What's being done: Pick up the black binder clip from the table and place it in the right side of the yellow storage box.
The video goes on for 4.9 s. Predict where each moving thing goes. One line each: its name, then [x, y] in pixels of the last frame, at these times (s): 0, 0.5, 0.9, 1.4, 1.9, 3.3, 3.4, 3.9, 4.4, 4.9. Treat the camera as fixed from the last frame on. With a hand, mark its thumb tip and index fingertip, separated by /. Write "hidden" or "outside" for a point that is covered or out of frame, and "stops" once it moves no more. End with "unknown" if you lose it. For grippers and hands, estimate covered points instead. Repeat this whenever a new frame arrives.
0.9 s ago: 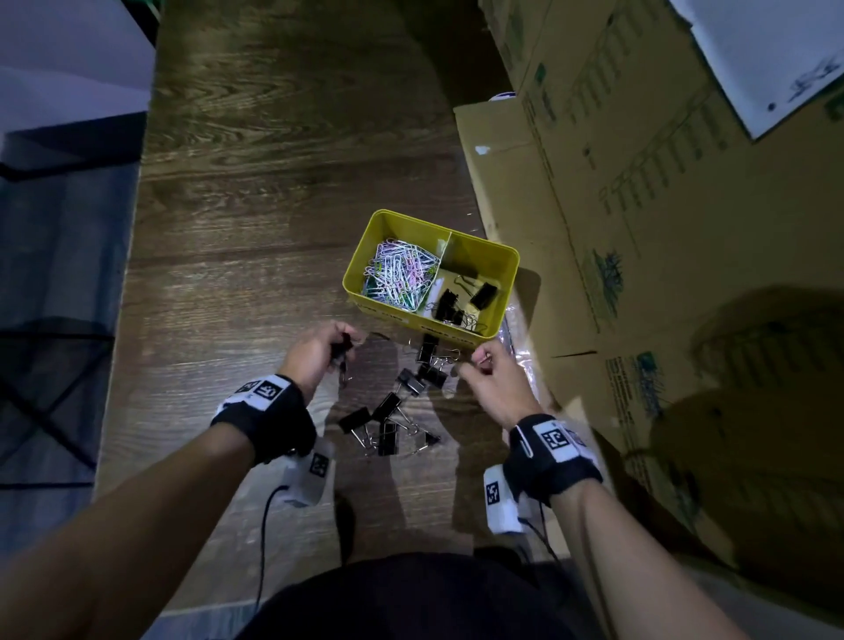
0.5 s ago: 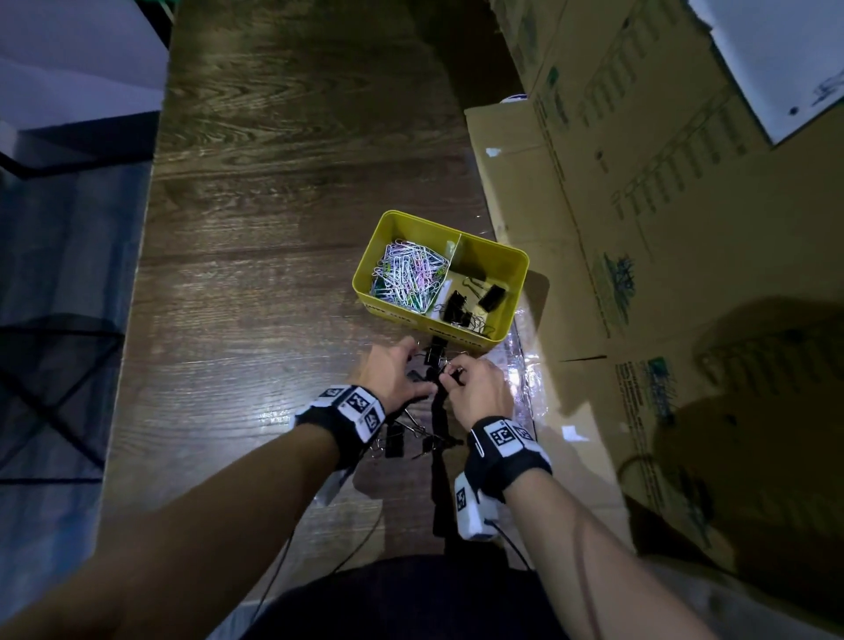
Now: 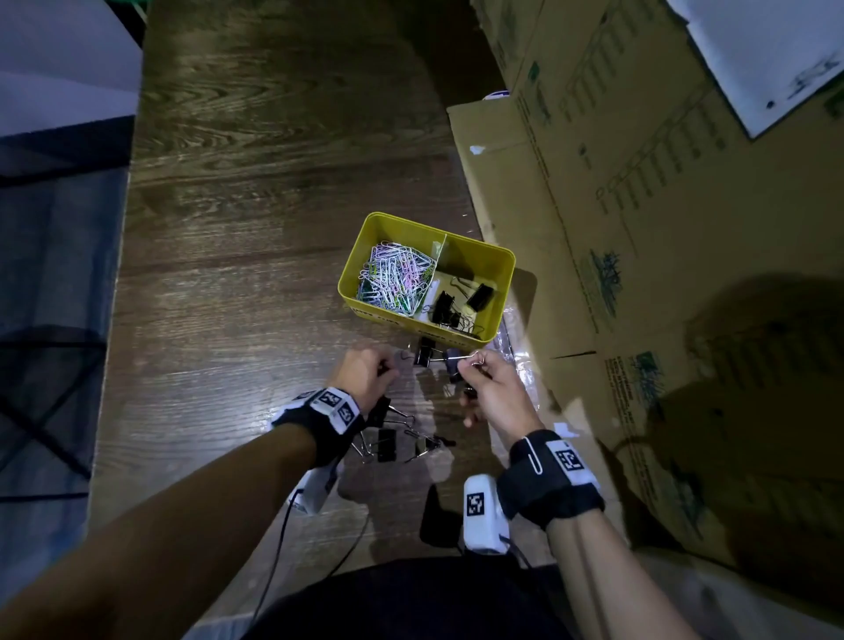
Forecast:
black binder clip: hidden hidden [330, 379] [411, 278] hidden hidden hidden hidden hidden hidden
black binder clip: [386, 376] [375, 371] [346, 379] [422, 278] hidden hidden hidden hidden hidden hidden
black binder clip: [456, 369] [469, 373] [503, 353] [491, 268] hidden hidden hidden hidden hidden hidden
black binder clip: [425, 351] [425, 351] [425, 351] [425, 351] [425, 351] [435, 364] [425, 379] hidden hidden hidden
black binder clip: [380, 410] [380, 410] [380, 410] [380, 410] [380, 410] [380, 410] [380, 410] [381, 392] [330, 363] [343, 383]
black binder clip: [350, 429] [350, 429] [350, 429] [350, 429] [350, 429] [328, 374] [359, 387] [339, 384] [318, 382] hidden
black binder clip: [433, 442] [433, 442] [433, 442] [433, 442] [433, 442] [433, 442] [433, 442] [430, 420] [428, 400] [446, 389]
left hand: [396, 372]/[394, 368] [383, 390]/[390, 351] [345, 364]/[365, 369] [441, 263]/[454, 259] [477, 249]/[479, 247] [351, 395]/[360, 380] [377, 404]/[380, 401] [381, 401]/[374, 388] [333, 368]/[346, 343] [346, 378]/[379, 350]
right hand: [458, 363]/[461, 372] [464, 360]/[456, 353] [498, 329]/[484, 338] [484, 263]/[485, 256] [475, 249]/[471, 228] [416, 368]/[415, 376] [402, 394]/[411, 393] [408, 456]/[413, 428] [419, 388]/[429, 383] [426, 384]/[423, 366]

